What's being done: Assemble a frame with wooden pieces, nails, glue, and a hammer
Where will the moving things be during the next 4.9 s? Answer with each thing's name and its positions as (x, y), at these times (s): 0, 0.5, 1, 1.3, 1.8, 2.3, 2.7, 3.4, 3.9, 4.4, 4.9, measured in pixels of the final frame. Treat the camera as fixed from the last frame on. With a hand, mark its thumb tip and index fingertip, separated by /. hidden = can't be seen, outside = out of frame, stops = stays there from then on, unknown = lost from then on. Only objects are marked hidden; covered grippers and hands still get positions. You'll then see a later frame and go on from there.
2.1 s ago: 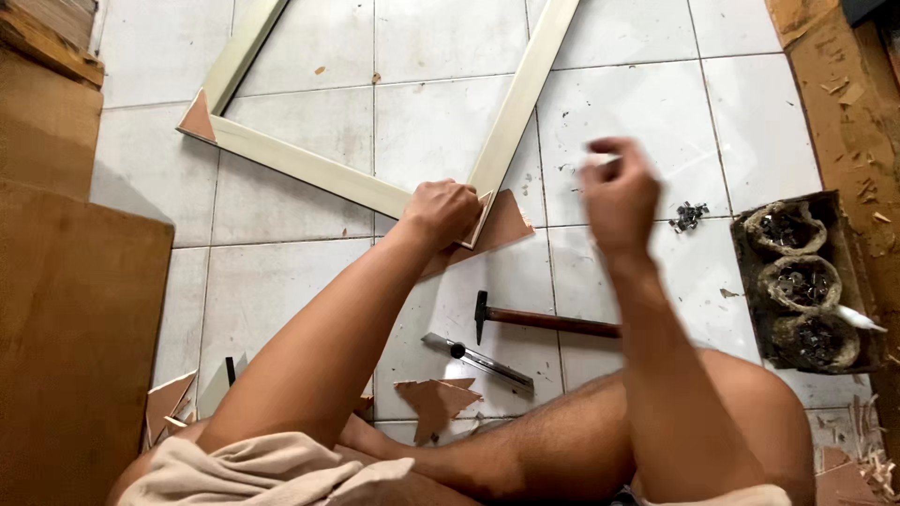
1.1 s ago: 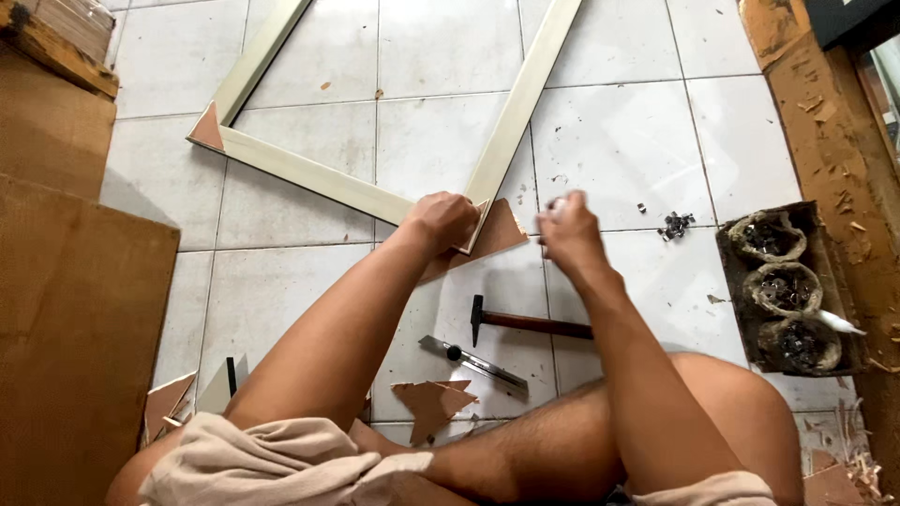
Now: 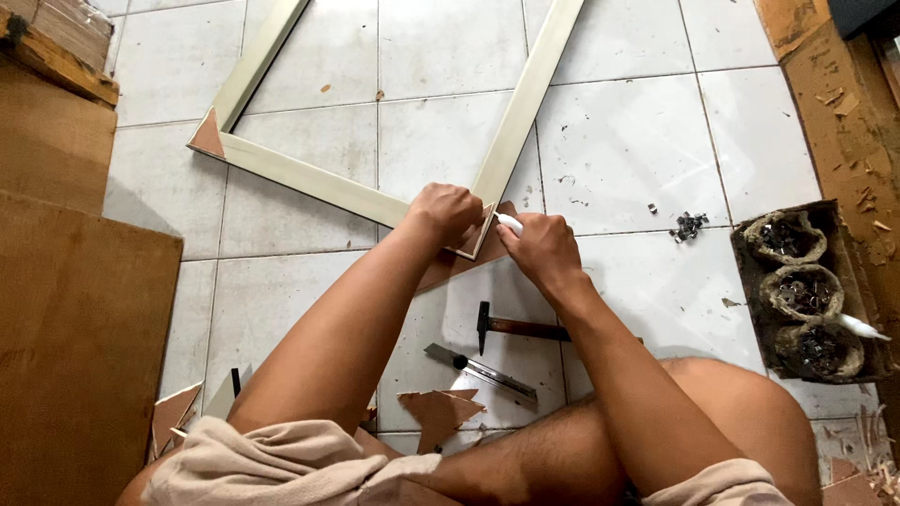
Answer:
small white glue bottle: (509, 224) (508, 223) (503, 232) (499, 239) (497, 245) (513, 216) (531, 205) (532, 203) (526, 202) (502, 206) (501, 203)
left hand: (470, 222)/(469, 224) (468, 223)/(464, 225) (472, 224)/(465, 225) (465, 227)/(467, 225) (462, 230)/(467, 229) (467, 225)/(468, 223) (453, 238)/(475, 225) (434, 247)/(476, 226) (433, 243)/(472, 224) (436, 241)/(461, 227) (426, 237)/(433, 233)
right hand: (504, 225)/(514, 231) (500, 224)/(514, 234) (500, 235)/(516, 242) (496, 242)/(511, 251) (494, 248)/(509, 257) (512, 220)/(520, 224) (523, 204)/(519, 217) (526, 205)/(518, 211) (516, 204)/(511, 205) (497, 207)/(493, 204) (494, 207)/(493, 206)

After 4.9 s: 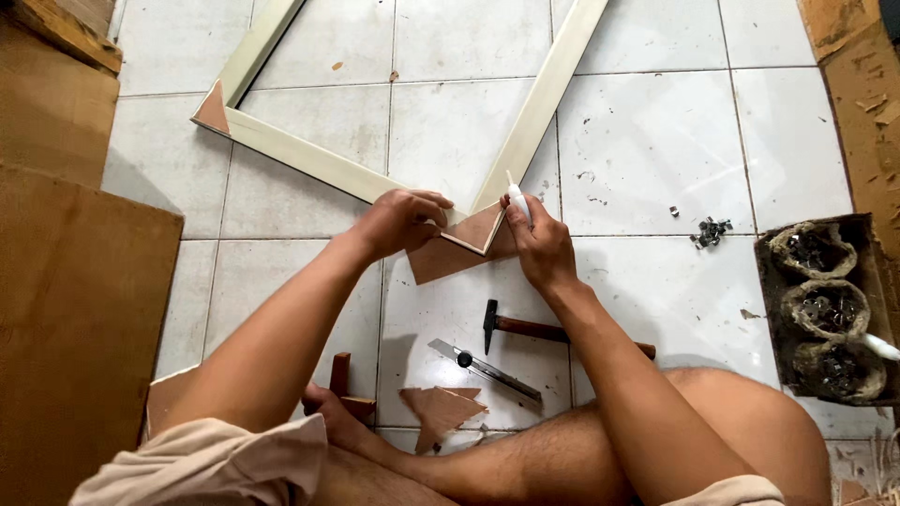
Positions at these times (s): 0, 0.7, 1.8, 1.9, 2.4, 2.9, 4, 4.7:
small white glue bottle: (517, 200) (515, 202) (519, 210) (515, 219) (493, 264) stops
left hand: (436, 231)/(443, 226) (439, 236)/(439, 234) (444, 226)/(449, 211) (448, 225)/(443, 203) (448, 225)/(431, 208) (448, 227)/(430, 195) stops
right hand: (511, 204)/(509, 202) (506, 206)/(506, 202) (513, 214)/(515, 209) (507, 225)/(514, 218) (482, 270)/(496, 269) (480, 276)/(488, 270) (482, 275)/(485, 271) (487, 271)/(492, 271)

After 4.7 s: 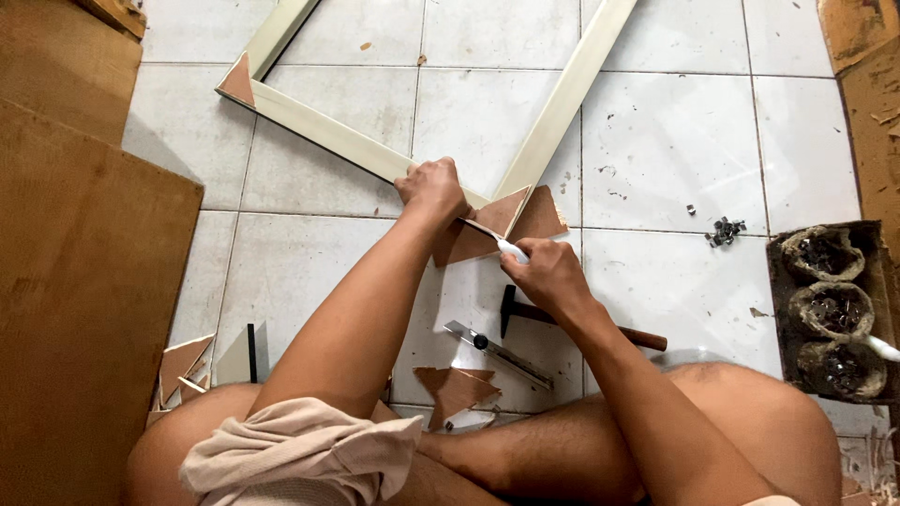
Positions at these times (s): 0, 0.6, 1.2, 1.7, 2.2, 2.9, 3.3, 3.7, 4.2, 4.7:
small white glue bottle: (512, 252) (519, 252) (605, 193) (610, 194) (610, 194) (610, 194) (610, 194) (610, 194) (498, 170) (478, 193)
left hand: (469, 211)/(449, 178) (467, 213)/(448, 178) (467, 210)/(447, 179) (468, 212)/(445, 178) (470, 199)/(451, 170) (474, 211)/(451, 181) (453, 262)/(451, 264) (496, 275)/(479, 224) (511, 278)/(480, 227) (522, 282)/(483, 227)
right hand: (508, 255)/(512, 256) (514, 257)/(518, 260) (592, 196)/(605, 188) (613, 212)/(650, 194) (477, 228)/(482, 168) (582, 232)/(575, 259) (680, 204)/(641, 219) (596, 212)/(657, 168) (505, 184)/(498, 164) (491, 197)/(473, 192)

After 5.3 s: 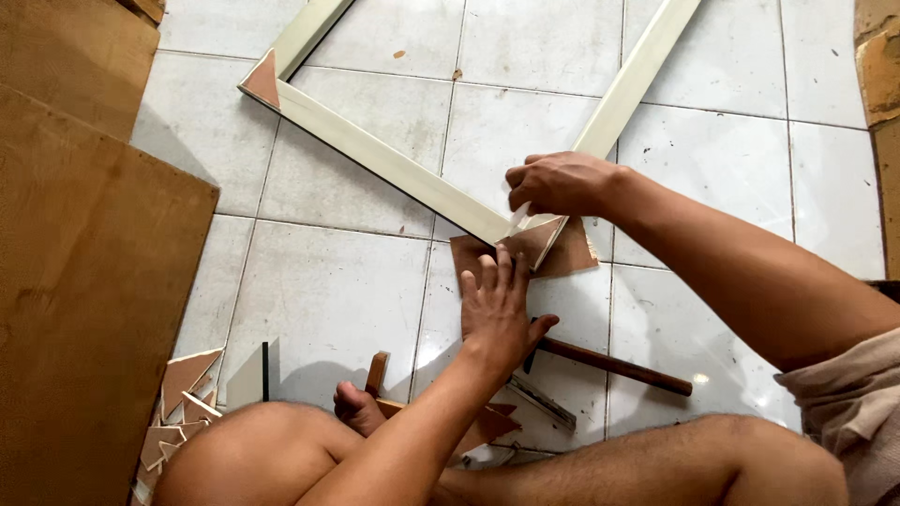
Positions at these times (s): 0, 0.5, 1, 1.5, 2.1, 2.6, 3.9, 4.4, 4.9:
small white glue bottle: (520, 214) (535, 207) (545, 205) (557, 204) (633, 202) (658, 274) stops
left hand: (558, 319)/(521, 254) (557, 321)/(521, 256) (554, 321)/(521, 257) (563, 316)/(528, 255) (560, 316)/(530, 255) (474, 223)/(465, 245) (524, 301)/(526, 257) (449, 228)/(457, 248) (532, 276)/(492, 235)
right hand: (533, 211)/(514, 218) (544, 206)/(524, 212) (556, 206)/(535, 202) (566, 201)/(542, 201) (625, 211)/(638, 194) (651, 292)/(678, 255) (575, 251)/(570, 270) stops

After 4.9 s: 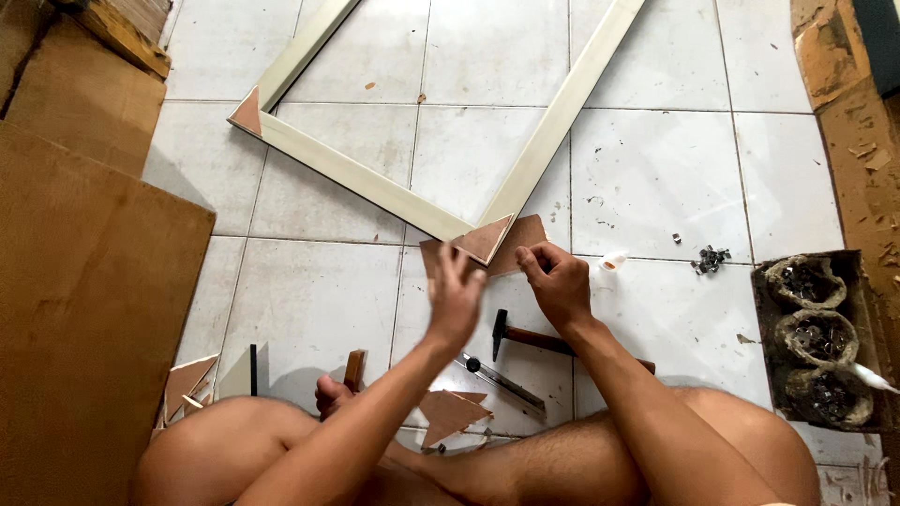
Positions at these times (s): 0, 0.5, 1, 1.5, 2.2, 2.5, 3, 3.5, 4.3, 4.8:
rectangular picture frame, black front and cream back: (439, 98) (439, 98) (439, 98) (432, 84) (438, 56) (446, 31) outside outside (429, 73) (443, 91)
left hand: (484, 271)/(450, 238) (353, 215)/(398, 236) (333, 206)/(367, 206) (330, 207)/(361, 207) (403, 214)/(399, 217) (472, 217)/(468, 150) (556, 105)/(545, 68) outside (408, 229)/(416, 210) (408, 232)/(432, 241)
right hand: (523, 249)/(523, 266) (476, 263)/(478, 227) (430, 242)/(418, 189) (497, 258)/(466, 221) (460, 248)/(472, 211) (487, 219)/(508, 173) (632, 37)/(634, 62) outside (499, 282)/(470, 244) (410, 415)/(410, 412)

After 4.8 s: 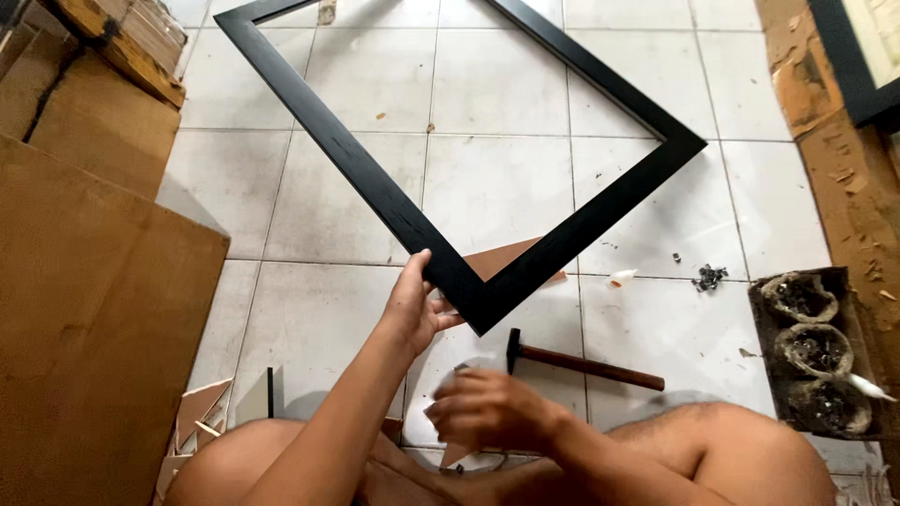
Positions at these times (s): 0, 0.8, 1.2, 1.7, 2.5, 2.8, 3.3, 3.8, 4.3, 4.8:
rectangular picture frame, black front and cream back: (457, 119) (497, 130) (489, 103) (488, 68) (455, 121) (479, 128) outside outside (465, 84) (426, 103)
left hand: (428, 253)/(449, 261) (423, 219)/(425, 220) (327, 137)/(326, 137) (422, 140)/(402, 149) (378, 254)/(395, 270) (508, 291)/(507, 294) outside outside (441, 231)/(474, 231) (429, 239)/(461, 239)
right hand: (436, 434)/(436, 431) (508, 308)/(498, 317) (568, 293)/(565, 310) (659, 192)/(617, 176) (566, 162)/(558, 171) (493, 225)/(516, 214) outside outside (479, 267)/(442, 216) (495, 328)/(492, 329)

